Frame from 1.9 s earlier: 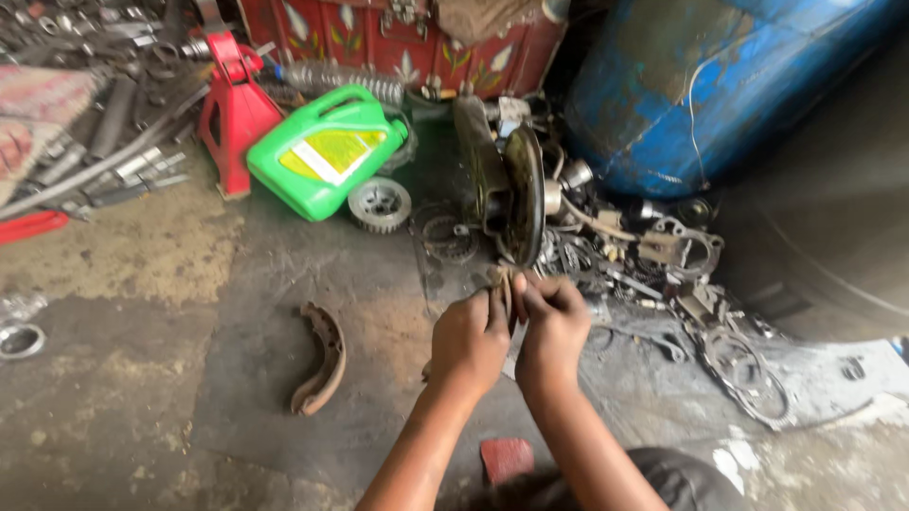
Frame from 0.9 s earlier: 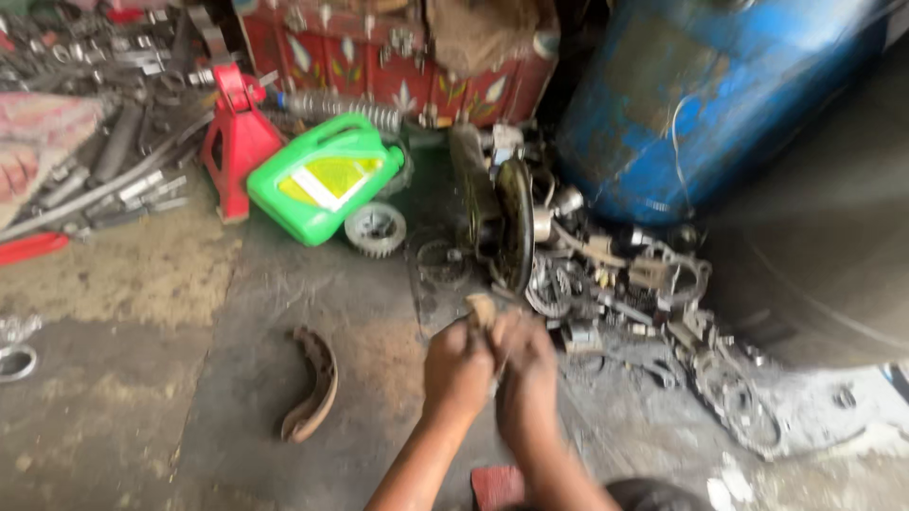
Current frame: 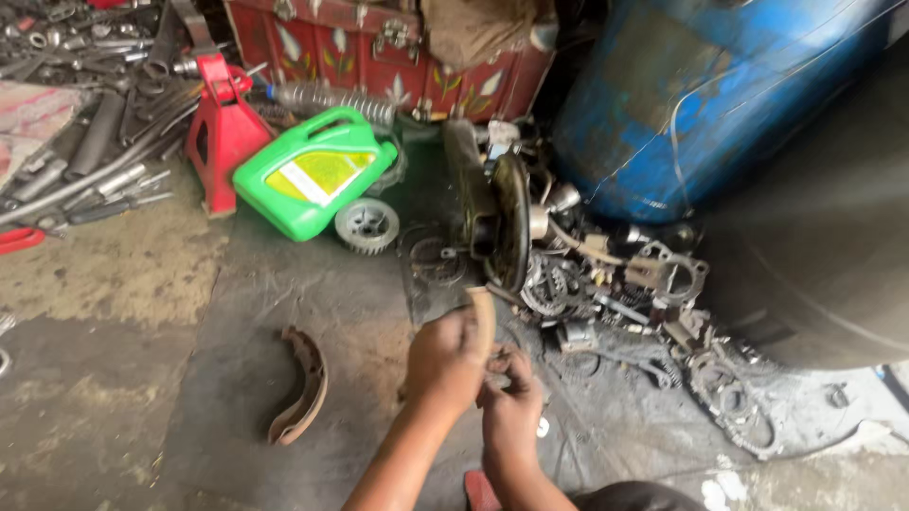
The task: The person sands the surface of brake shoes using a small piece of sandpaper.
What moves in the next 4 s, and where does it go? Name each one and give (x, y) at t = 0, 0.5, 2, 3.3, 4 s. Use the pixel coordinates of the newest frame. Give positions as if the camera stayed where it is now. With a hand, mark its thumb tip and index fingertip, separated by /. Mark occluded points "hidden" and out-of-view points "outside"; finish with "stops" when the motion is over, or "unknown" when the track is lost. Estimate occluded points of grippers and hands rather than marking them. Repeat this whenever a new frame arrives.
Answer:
curved brown brake shoe: (481, 334) (450, 314) (439, 321) (425, 317) (457, 328)
small folded piece of sandpaper: (494, 369) (514, 340) (504, 335) (443, 370) (472, 348)
left hand: (470, 308)/(481, 329) (435, 286)/(460, 305) (425, 287)/(449, 311) (405, 298)/(429, 301) (431, 322)/(446, 327)
right hand: (491, 343)/(492, 341) (522, 323)/(524, 324) (509, 315)/(503, 317) (438, 342)/(452, 348) (471, 341)/(485, 351)

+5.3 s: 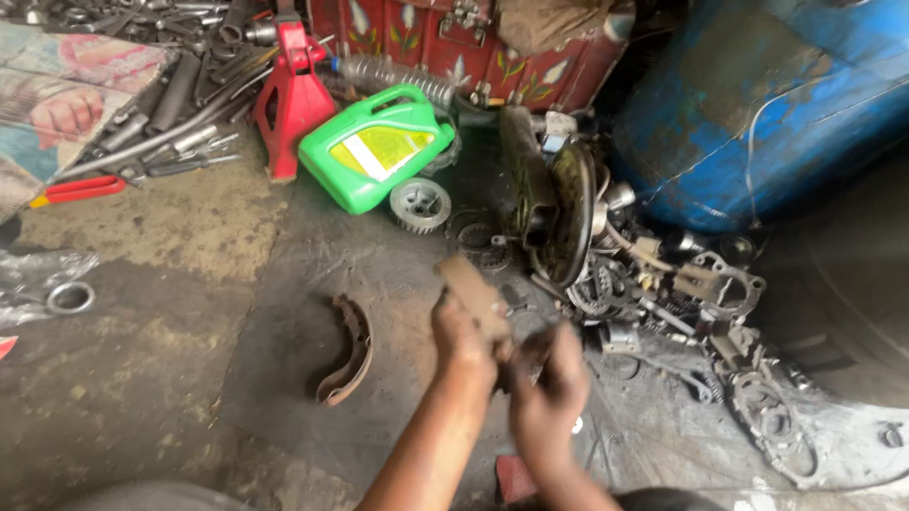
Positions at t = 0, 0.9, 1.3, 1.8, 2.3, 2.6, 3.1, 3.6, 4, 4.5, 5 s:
curved brown brake shoe: (480, 304) (505, 306) (495, 301) (483, 315) (460, 300) (471, 310) (478, 314) (459, 308) (448, 303) stops
small folded piece of sandpaper: (504, 366) (531, 322) (519, 345) (509, 360) (498, 355) (506, 368) (502, 326) (538, 342) (539, 341) (535, 337) (540, 332)
left hand: (453, 281)/(482, 285) (483, 300)/(504, 306) (477, 288)/(505, 295) (454, 295)/(480, 301) (432, 276)/(452, 289) (443, 295)/(466, 294) (449, 292)/(473, 301) (416, 274)/(443, 277) (415, 262)/(431, 273) (424, 254)/(437, 273) (422, 253)/(437, 268)
right hand: (506, 345)/(525, 364) (522, 331)/(539, 348) (518, 323)/(536, 340) (509, 344)/(529, 358) (499, 337)/(516, 358) (504, 335)/(526, 349) (501, 329)/(527, 336) (529, 336)/(542, 350) (543, 320)/(540, 333) (546, 315)/(542, 329) (548, 310)/(542, 322)

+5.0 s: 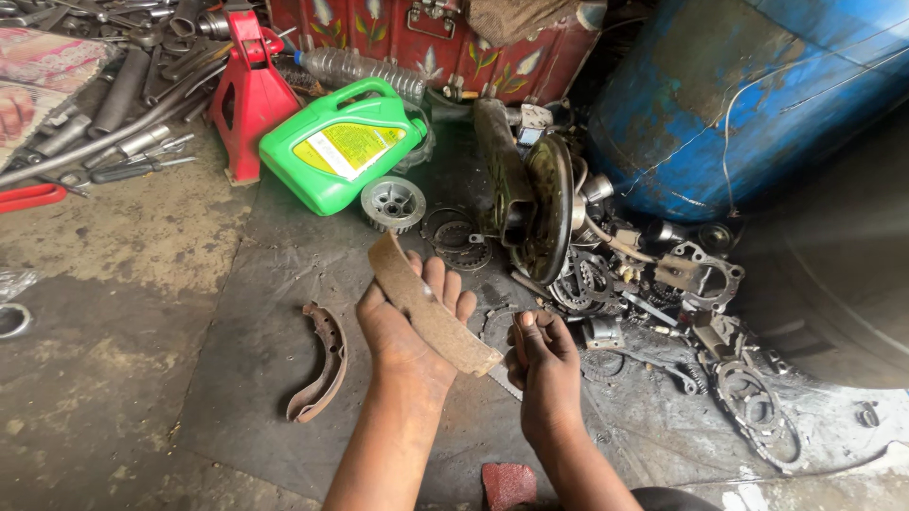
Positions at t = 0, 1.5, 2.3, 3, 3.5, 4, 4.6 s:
curved brown brake shoe: (425, 312) (458, 312) (449, 302) (455, 316) (470, 301) (486, 300) (484, 317)
small folded piece of sandpaper: (520, 339) (513, 341) (480, 347) (502, 330) (486, 345) (506, 323) (504, 329)
left hand: (391, 261)/(408, 277) (444, 271)/(464, 310) (400, 278)/(417, 278) (431, 285)/(460, 293) (443, 271)/(457, 260) (464, 282)/(467, 272) (454, 295)/(464, 289)
right hand: (528, 316)/(522, 328) (516, 325)/(509, 332) (487, 335)/(466, 324) (525, 320)/(494, 303) (484, 339)/(496, 347) (508, 308)/(505, 337) (499, 322)/(511, 319)

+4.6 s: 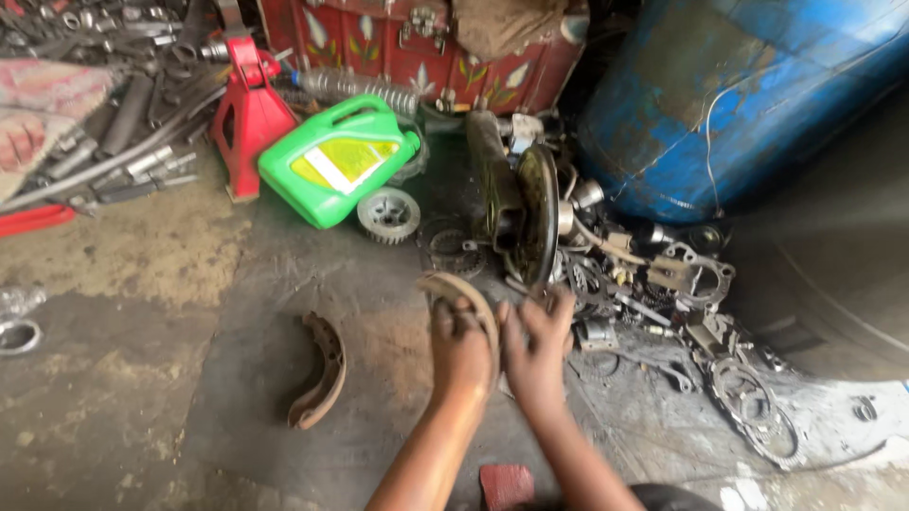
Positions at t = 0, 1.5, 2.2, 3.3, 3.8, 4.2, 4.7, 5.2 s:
curved brown brake shoe: (483, 315) (496, 306) (487, 300) (512, 306) (500, 316) (467, 326) (493, 327) (490, 313)
small folded piece of sandpaper: (503, 326) (514, 326) (492, 368) (529, 340) (519, 331) (476, 399) (508, 337) (498, 377)
left hand: (453, 294)/(463, 289) (476, 297)/(487, 293) (469, 290)/(481, 288) (491, 288)/(498, 282) (482, 310)/(488, 292) (458, 301)/(462, 288) (481, 318)/(492, 304) (479, 307)/(489, 301)
right hand: (498, 320)/(509, 317) (524, 331)/(525, 332) (499, 356)/(512, 367) (537, 321)/(538, 340) (526, 336)/(532, 340) (495, 371)/(506, 355) (518, 337)/(525, 344) (509, 358)/(516, 364)

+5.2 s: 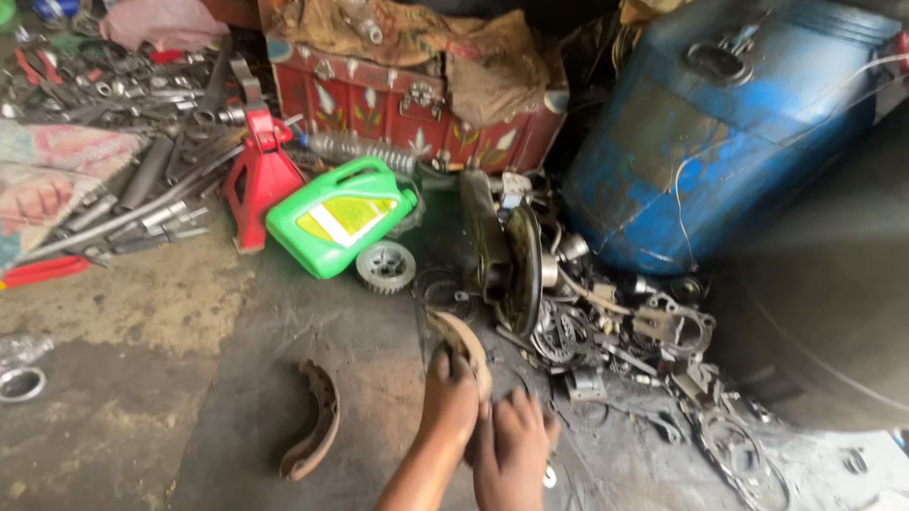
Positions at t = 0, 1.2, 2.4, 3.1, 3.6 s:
curved brown brake shoe: (476, 355) (455, 356) (424, 345) (435, 318) (402, 359)
small folded piece of sandpaper: (480, 419) (504, 390) (540, 370) (536, 369) (541, 363)
left hand: (465, 350)/(475, 344) (435, 336)/(456, 327) (418, 308)/(436, 313) (416, 302)/(425, 290) (394, 341)/(373, 329)
right hand: (490, 399)/(497, 405) (508, 384)/(512, 397) (551, 350)/(536, 372) (545, 348)/(530, 359) (551, 345)/(536, 353)

